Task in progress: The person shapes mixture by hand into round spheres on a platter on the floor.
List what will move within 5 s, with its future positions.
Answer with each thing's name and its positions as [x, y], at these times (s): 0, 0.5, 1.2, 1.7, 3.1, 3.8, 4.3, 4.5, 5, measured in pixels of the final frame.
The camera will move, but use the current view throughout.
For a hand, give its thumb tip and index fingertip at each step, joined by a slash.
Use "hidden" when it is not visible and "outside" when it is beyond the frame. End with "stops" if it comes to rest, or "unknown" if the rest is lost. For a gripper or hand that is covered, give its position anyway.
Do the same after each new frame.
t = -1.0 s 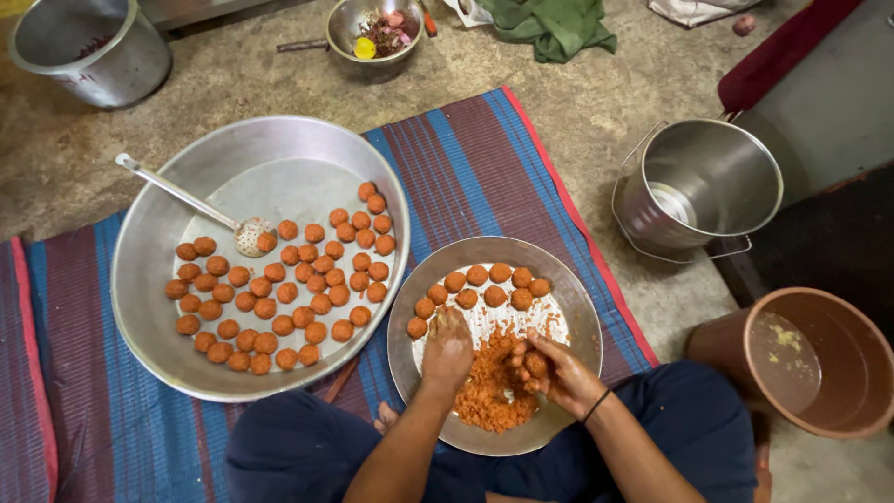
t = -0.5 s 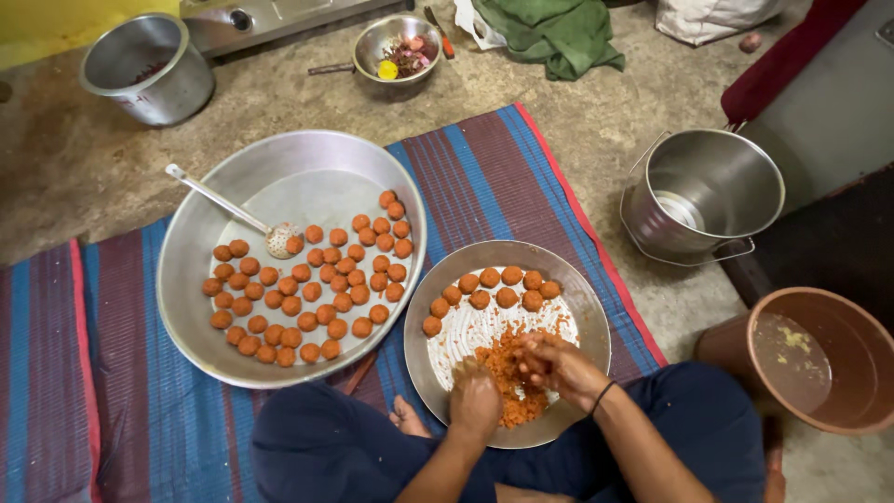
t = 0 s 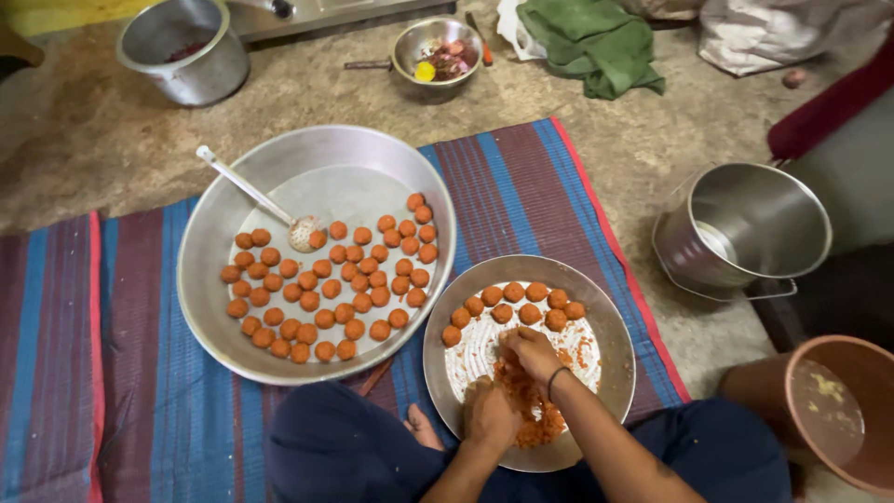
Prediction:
crumbly orange mixture: [531, 404] [529, 388] [522, 405] [525, 418] [555, 404] [544, 406] stops
orange mixture ball: hidden hidden hidden hidden [539, 379] [516, 390] [516, 383] [523, 381] [524, 379]
left hand: [512, 403]/[501, 396] [498, 373]/[496, 368] [523, 381]/[527, 382] [498, 386]/[491, 393] [534, 347]/[559, 349] [514, 345]/[536, 354] [505, 351]/[529, 358] [525, 348]/[538, 358] [520, 363]/[530, 355]
right hand: [507, 341]/[506, 348] [571, 359]/[570, 346] [538, 397]/[532, 379] [532, 384]/[531, 407] [584, 338]/[580, 352] [592, 362]/[573, 362] [589, 362]/[576, 359] [579, 357]/[567, 365] [587, 360]/[573, 355]

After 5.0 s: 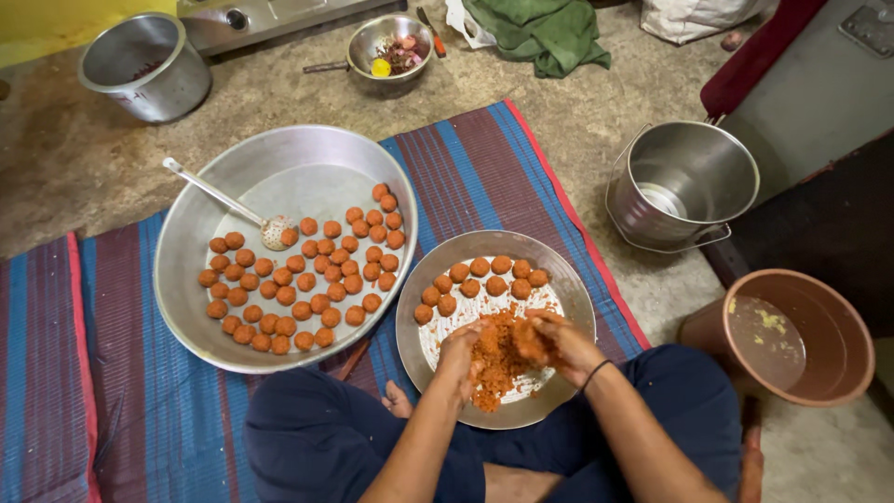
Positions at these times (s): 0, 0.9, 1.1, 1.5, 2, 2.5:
orange mixture ball: [483, 345] [469, 358] [474, 345] [468, 349] stops
left hand: [478, 330]/[488, 323] [455, 324]/[470, 331] [461, 329]/[473, 326] [456, 322]/[474, 337] [467, 334]/[471, 346] [477, 333]/[477, 339]
right hand: [538, 319]/[527, 317] [526, 313]/[529, 334] [531, 323]/[522, 328] [522, 311]/[532, 339] [511, 327]/[524, 345] [521, 318]/[532, 344]

